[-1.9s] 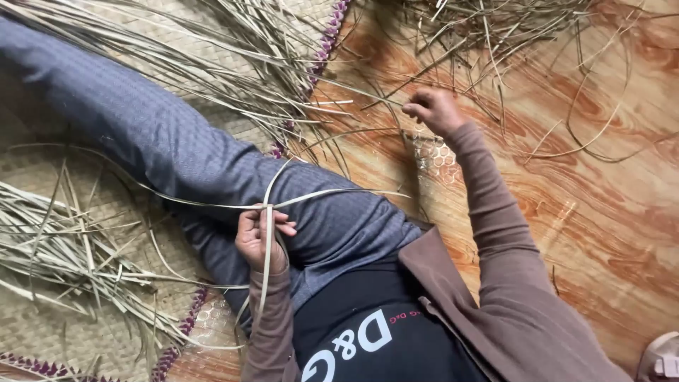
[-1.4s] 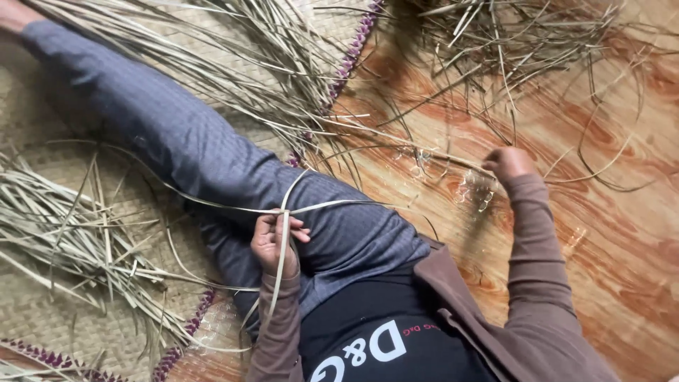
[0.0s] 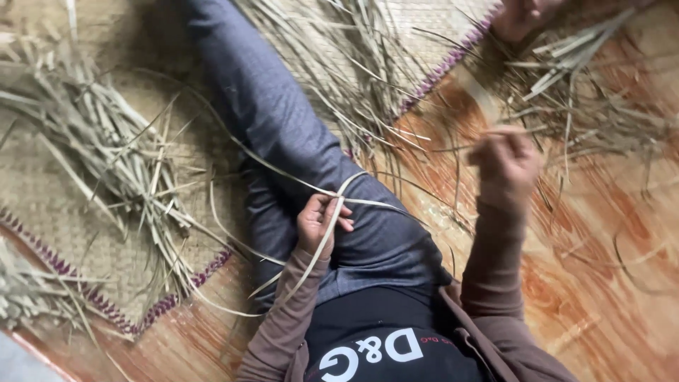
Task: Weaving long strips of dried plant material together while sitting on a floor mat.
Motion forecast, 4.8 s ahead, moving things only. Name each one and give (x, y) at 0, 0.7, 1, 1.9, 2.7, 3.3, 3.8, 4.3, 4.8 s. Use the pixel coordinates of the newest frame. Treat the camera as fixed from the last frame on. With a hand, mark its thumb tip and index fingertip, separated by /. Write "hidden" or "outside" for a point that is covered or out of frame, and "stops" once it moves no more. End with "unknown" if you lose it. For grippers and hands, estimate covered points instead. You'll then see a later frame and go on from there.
bunch of interwoven dried strips: (339, 197) (346, 194) (347, 193) (349, 195) (326, 198) (332, 195) (353, 201) (347, 195) (346, 188)
left hand: (335, 201)/(338, 199) (344, 199)/(346, 198) (343, 199)/(347, 198) (345, 200)/(347, 200) (323, 199)/(325, 200) (325, 196)/(326, 200) (354, 207)/(353, 207) (356, 207)/(354, 205) (357, 204)/(357, 202)
right hand: (486, 140)/(495, 142) (352, 199)/(352, 194) (350, 198)/(354, 195) (355, 201)/(359, 199) (422, 186)/(427, 186) (519, 192)/(526, 193) (467, 155)/(465, 150) (347, 197)/(350, 196) (340, 190)/(349, 186)

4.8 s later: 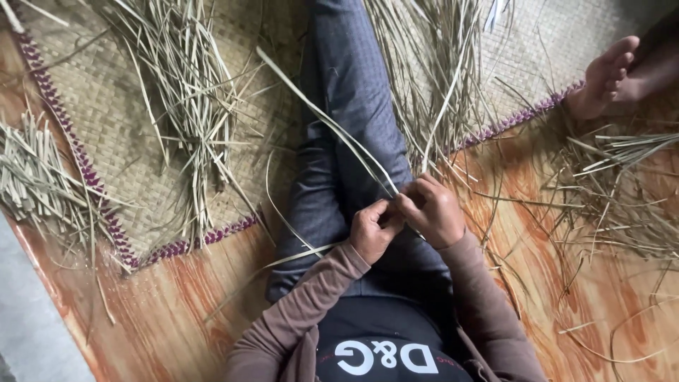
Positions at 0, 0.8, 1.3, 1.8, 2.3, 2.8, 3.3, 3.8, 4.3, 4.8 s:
bunch of interwoven dried strips: (399, 199) (399, 228) (397, 230) (385, 216) (386, 212) (385, 213) (366, 206) (351, 203) (349, 200) (381, 215)
left hand: (402, 218)/(404, 216) (397, 231)/(394, 233) (401, 231)/(394, 232) (386, 219)/(382, 220) (385, 215)/(383, 219) (384, 215)/(381, 220) (368, 204)/(366, 211) (364, 202)/(360, 210) (364, 202)/(364, 205) (383, 215)/(378, 219)
right hand: (396, 199)/(404, 198) (421, 69)/(418, 70) (433, 60)/(432, 67) (409, 214)/(412, 211) (394, 218)/(394, 219) (395, 221)/(396, 222) (451, 243)/(452, 249) (504, 276)/(505, 282) (570, 284)/(576, 289) (390, 231)/(389, 216)

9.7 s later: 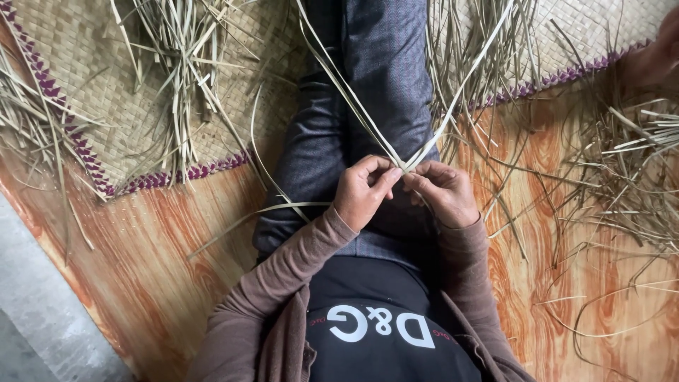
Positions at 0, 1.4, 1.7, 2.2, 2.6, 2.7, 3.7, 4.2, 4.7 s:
bunch of interwoven dried strips: (405, 170) (402, 166) (404, 164) (401, 167) (402, 165) (403, 162) (417, 165) (386, 161) (393, 161)
right hand: (406, 178)/(409, 178) (413, 170)/(414, 167) (409, 167)/(412, 168) (412, 169)/(414, 169) (420, 156)/(429, 162) (421, 156)/(431, 165) (426, 204)/(413, 182) (484, 223)/(487, 222) (464, 238)/(466, 240)

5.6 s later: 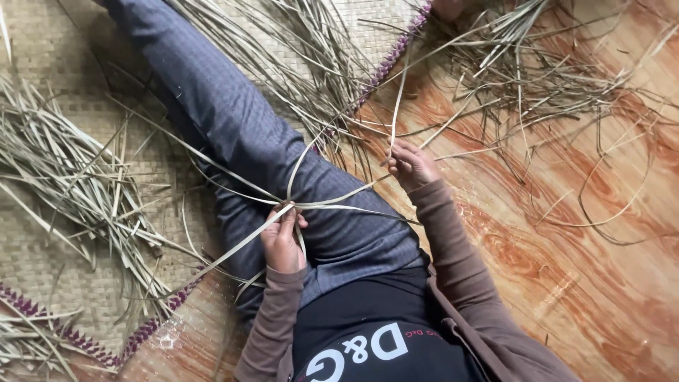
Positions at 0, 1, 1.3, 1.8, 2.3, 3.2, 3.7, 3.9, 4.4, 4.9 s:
bunch of interwoven dried strips: (290, 205) (305, 202) (306, 199) (305, 197) (300, 200) (302, 197) (301, 198) (300, 200) (294, 200) (290, 200)
long dried plant strip: (397, 108) (279, 137) (281, 140) (275, 135) (271, 138) (273, 135) (275, 135) (277, 137) hidden hidden
left hand: (291, 205)/(294, 203) (304, 204)/(305, 205) (306, 202)/(308, 203) (305, 200)/(308, 204) (303, 201)/(307, 210) (304, 200)/(309, 205) (306, 200)/(310, 205) (302, 200)/(307, 204) (298, 201)/(304, 207) (292, 201)/(295, 206)
right hand: (393, 148)/(391, 138) (323, 204)/(320, 198) (323, 203)/(318, 198) (315, 204)/(309, 192) (305, 209)/(298, 199) (312, 213)/(304, 198) (309, 210)/(298, 202) (326, 195)/(315, 194) (315, 222)/(323, 221) (417, 233)/(420, 241)

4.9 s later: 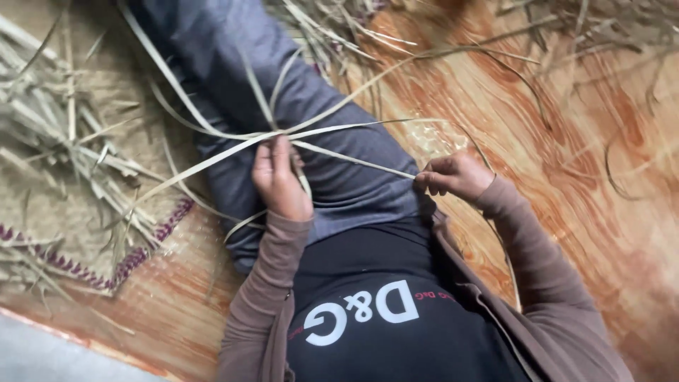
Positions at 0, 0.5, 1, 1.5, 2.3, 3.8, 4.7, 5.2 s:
bunch of interwoven dried strips: (279, 134) (276, 134) (281, 136) (300, 140) (300, 137) (293, 131) (301, 121) (307, 122)
long dried plant strip: hidden hidden hidden hidden hidden hidden (521, 53) (543, 150)
left hand: (281, 136)/(285, 142) (279, 135)/(284, 139) (286, 143)/(291, 137) (302, 140)/(304, 144) (302, 137)/(304, 136) (294, 142)/(296, 132) (300, 131)/(304, 124) (305, 132)/(310, 129)
right hand: (422, 180)/(424, 190) (466, 176)/(465, 182) (498, 171)/(493, 176) (386, 147)/(374, 146) (328, 198)/(332, 192) outside (505, 120)/(507, 121) (550, 175)/(549, 175)

